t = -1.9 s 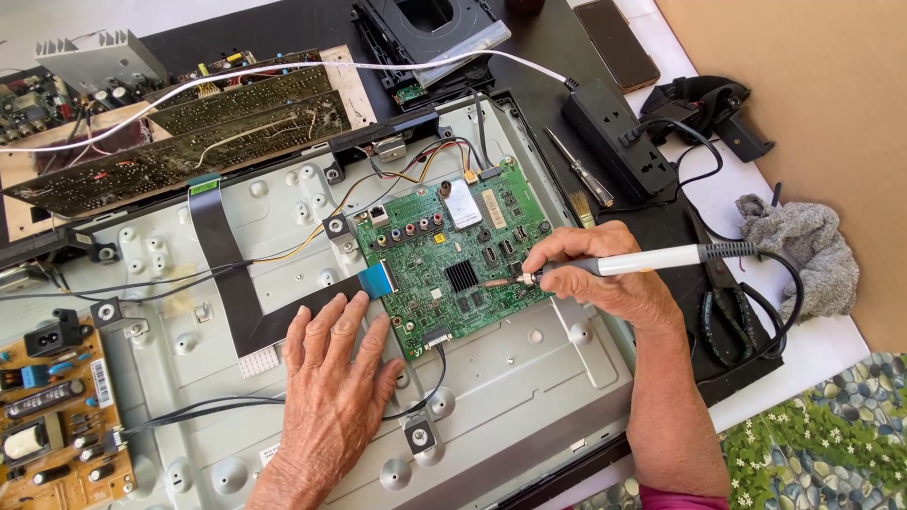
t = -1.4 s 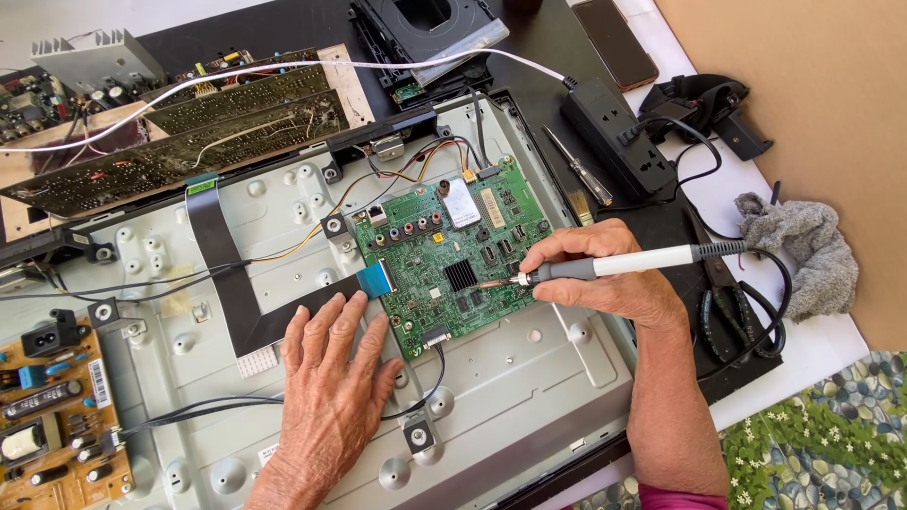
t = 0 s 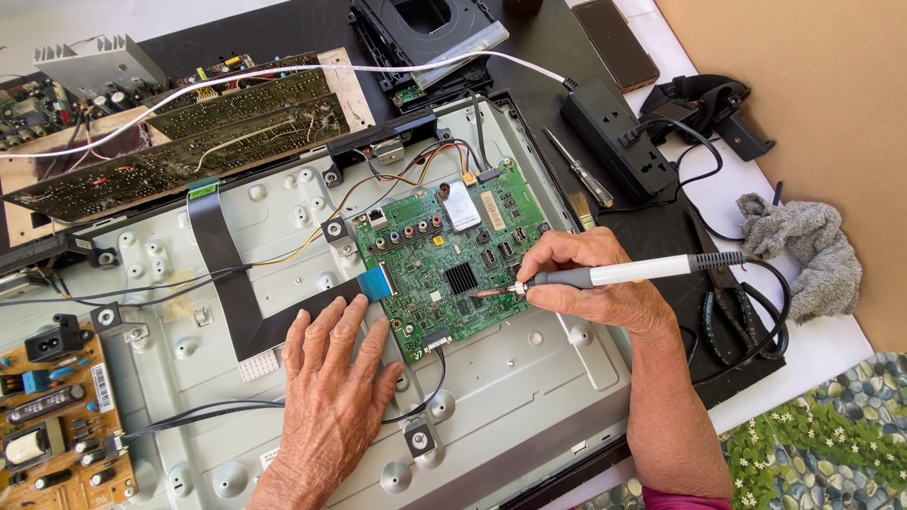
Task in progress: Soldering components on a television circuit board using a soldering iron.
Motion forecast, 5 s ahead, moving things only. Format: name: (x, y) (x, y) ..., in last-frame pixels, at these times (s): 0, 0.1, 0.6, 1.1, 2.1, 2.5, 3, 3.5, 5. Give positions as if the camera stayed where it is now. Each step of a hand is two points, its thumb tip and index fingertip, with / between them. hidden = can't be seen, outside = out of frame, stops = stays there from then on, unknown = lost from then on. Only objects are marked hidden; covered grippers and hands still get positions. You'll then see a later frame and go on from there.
right hand: (530, 294)/(526, 282) (529, 295)/(526, 282) (528, 298)/(525, 287) (529, 302)/(526, 292) (529, 309)/(523, 297) (523, 313)/(518, 298) (522, 310)/(517, 295) (522, 310)/(516, 295) (522, 302)/(520, 288)

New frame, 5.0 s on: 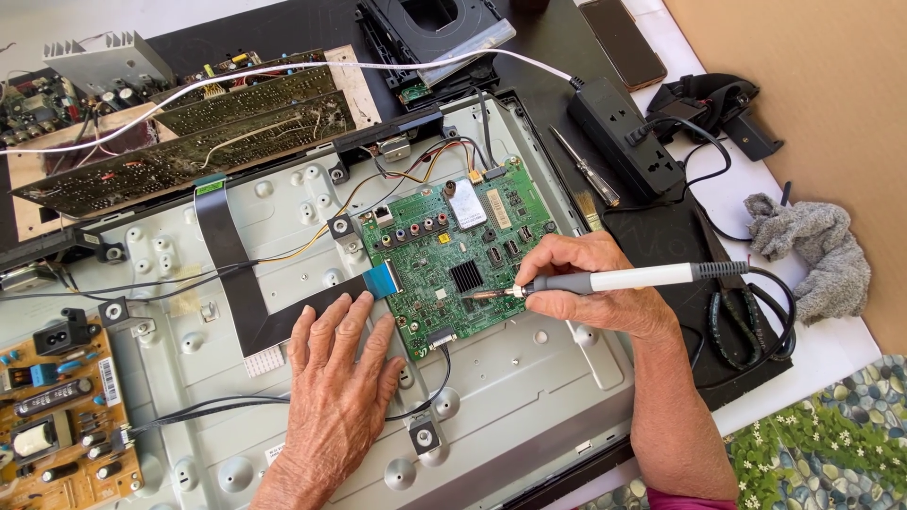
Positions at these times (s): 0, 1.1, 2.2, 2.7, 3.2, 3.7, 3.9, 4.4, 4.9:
white and grey soldering iron: (608, 280) (597, 289) (598, 291) (596, 291) (590, 291) (598, 260) (577, 240) (529, 186) (532, 191)
right hand: (528, 301)/(525, 287) (520, 309)/(515, 288) (522, 314)/(515, 294) (518, 315)/(512, 294) (513, 316)/(507, 293) (528, 299)/(509, 271) (503, 269)/(489, 234) (458, 224)/(451, 202) (472, 217)/(474, 227)

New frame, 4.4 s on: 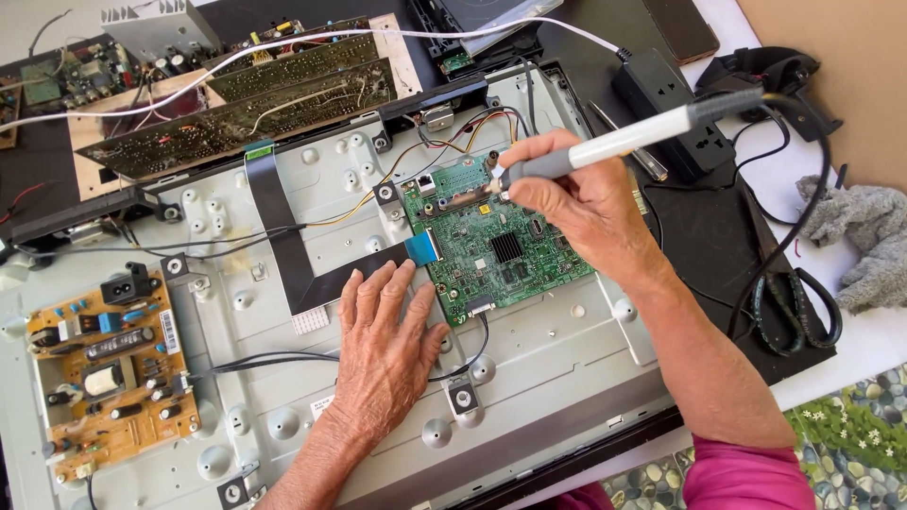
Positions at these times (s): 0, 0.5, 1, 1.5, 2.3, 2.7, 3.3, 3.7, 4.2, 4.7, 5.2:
white and grey soldering iron: (585, 153) (586, 159) (575, 160) (568, 168) (485, 377) (487, 390) (520, 383) (489, 342) (489, 337) (487, 356) (477, 345)
black smartphone: (680, 24) (680, 24) (680, 24) (680, 24) (680, 24) (680, 24) (680, 24) (680, 24) (680, 24) (680, 24) outside
left hand: (441, 323)/(429, 287) (445, 321)/(433, 285) (447, 319)/(435, 283) (445, 320)/(435, 283) (448, 353)/(440, 345) (440, 361)/(484, 323) (454, 318)/(476, 321) (437, 295)/(463, 284) (445, 293)/(466, 284) (443, 310)/(465, 296) (437, 305)/(459, 289)
right hand: (512, 189)/(503, 168) (523, 185)/(523, 195) (517, 182)/(515, 192) (509, 188)/(509, 195) (458, 359)/(437, 314) (448, 337)/(448, 345) (507, 396)/(496, 362) (532, 402)/(527, 327) (825, 8)/(813, 8) (683, 51)/(715, 8) (671, 52)/(709, 24)

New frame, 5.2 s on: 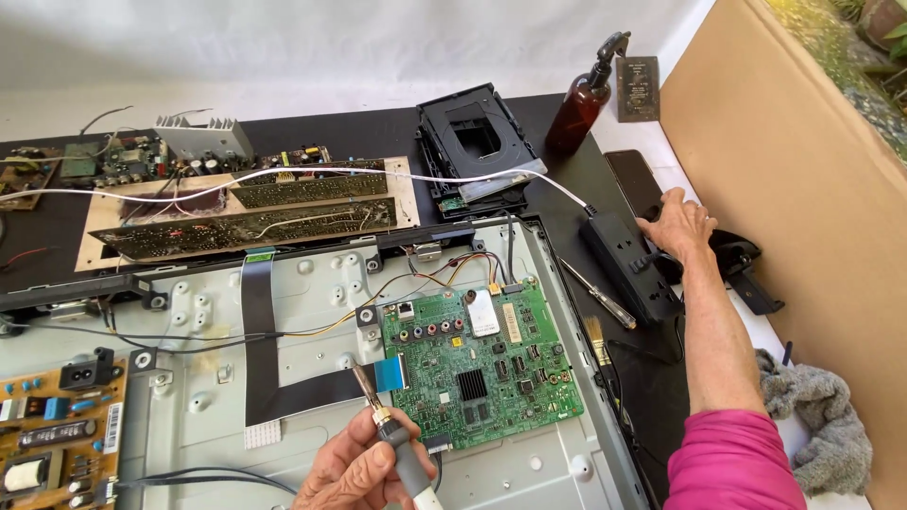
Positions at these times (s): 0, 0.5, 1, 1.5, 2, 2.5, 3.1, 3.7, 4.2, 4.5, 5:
white and grey soldering iron: (422, 493) (423, 503) (424, 501) outside outside outside outside outside stops
black smartphone: (635, 184) (729, 204) (830, 395) (802, 387) (773, 363) (762, 365) (765, 366) (764, 363) (764, 363) (762, 363) (842, 362)
left hand: (389, 443)/(415, 426) (385, 443)/(411, 428) (386, 446)/(408, 426) (376, 454)/(397, 433) (382, 453)/(403, 432) (384, 457)/(406, 435) (373, 453)/(394, 431) (379, 455)/(399, 435) (380, 459)/(402, 435) stops
right hand: (634, 219)/(665, 202) (732, 252)/(785, 189) (807, 434)/(891, 421) (768, 443)/(840, 392) (756, 399)/(785, 346) (757, 408)/(779, 342) (758, 409)/(779, 345) (760, 410)/(779, 342) (761, 413)/(777, 345) (758, 413)/(776, 343) (874, 406)/(891, 368)

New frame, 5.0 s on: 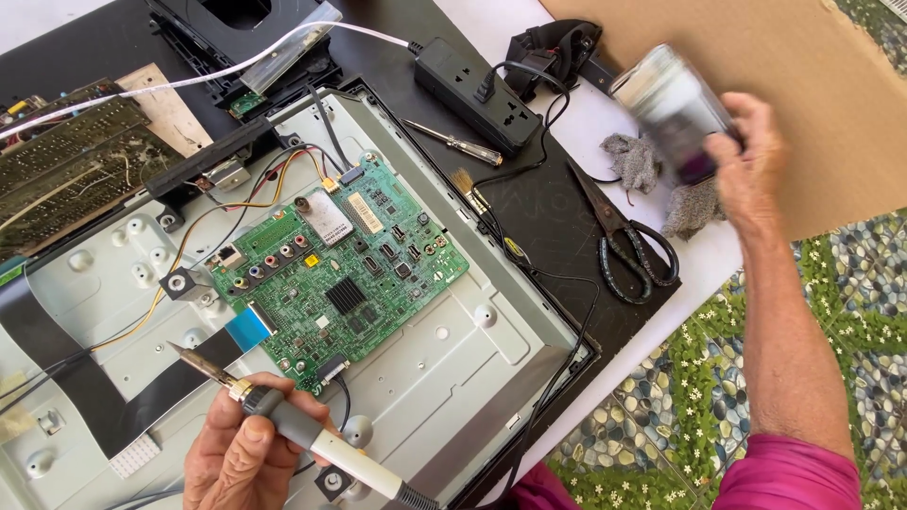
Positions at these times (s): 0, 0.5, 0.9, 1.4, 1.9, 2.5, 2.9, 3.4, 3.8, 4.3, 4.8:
white and grey soldering iron: (330, 446) (329, 444) (330, 443) (353, 463) (508, 217) (505, 223) (429, 479) (387, 399) (409, 460) (356, 214) (362, 234)
black smartphone: (677, 112) (681, 106) (674, 104) (584, 171) stops
left hand: (260, 423)/(285, 387) (257, 420)/(282, 384) (259, 420)/(280, 384) (280, 443)/(308, 399) (286, 448)/(323, 410) (294, 420)/(286, 388) (352, 464)/(344, 398) (316, 435)/(304, 401) (319, 457)/(308, 412) (294, 398)/(274, 375) (310, 395)/(286, 363)
right hand: (715, 143)/(723, 99) (722, 135)/(721, 101) (723, 133)/(718, 101) (397, 472)/(365, 480) (503, 229)/(477, 197) (474, 235)/(470, 222) (396, 485)/(364, 488) outside (389, 490)/(353, 445) (319, 217)/(317, 242) (292, 261)/(307, 247)

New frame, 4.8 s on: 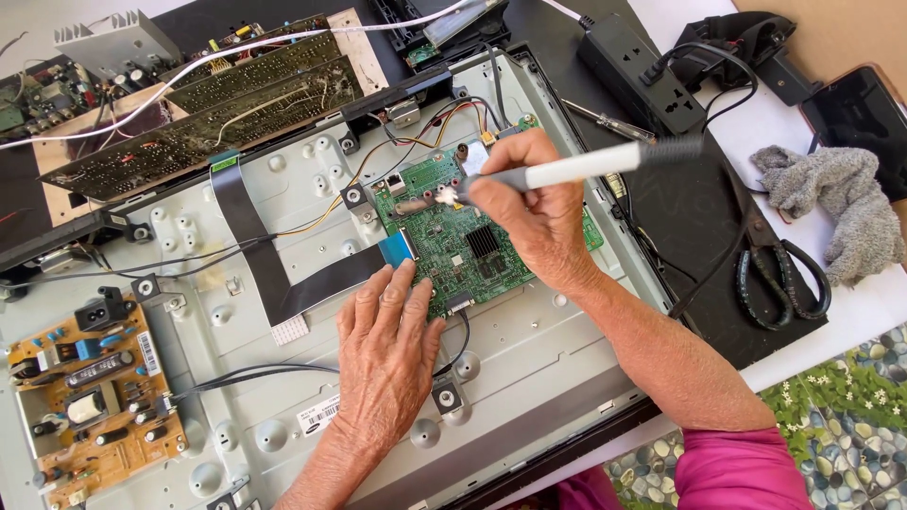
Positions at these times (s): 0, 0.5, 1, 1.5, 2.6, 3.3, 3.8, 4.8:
white and grey soldering iron: (543, 174) (531, 171) (527, 183) (508, 192) (507, 198) (515, 208) (513, 202) (513, 198)
left hand: (438, 319)/(427, 284) (440, 319)/(427, 286) (443, 324)/(427, 289) (440, 324)/(427, 290) (439, 321)/(427, 290) (427, 311)/(423, 301) stops
right hand: (476, 185)/(487, 177) (468, 191)/(462, 171) (460, 196)/(462, 186) (441, 212)/(447, 195) (441, 218)/(453, 198) (463, 231)/(466, 238) (453, 218)/(462, 223) (451, 218)/(464, 223)

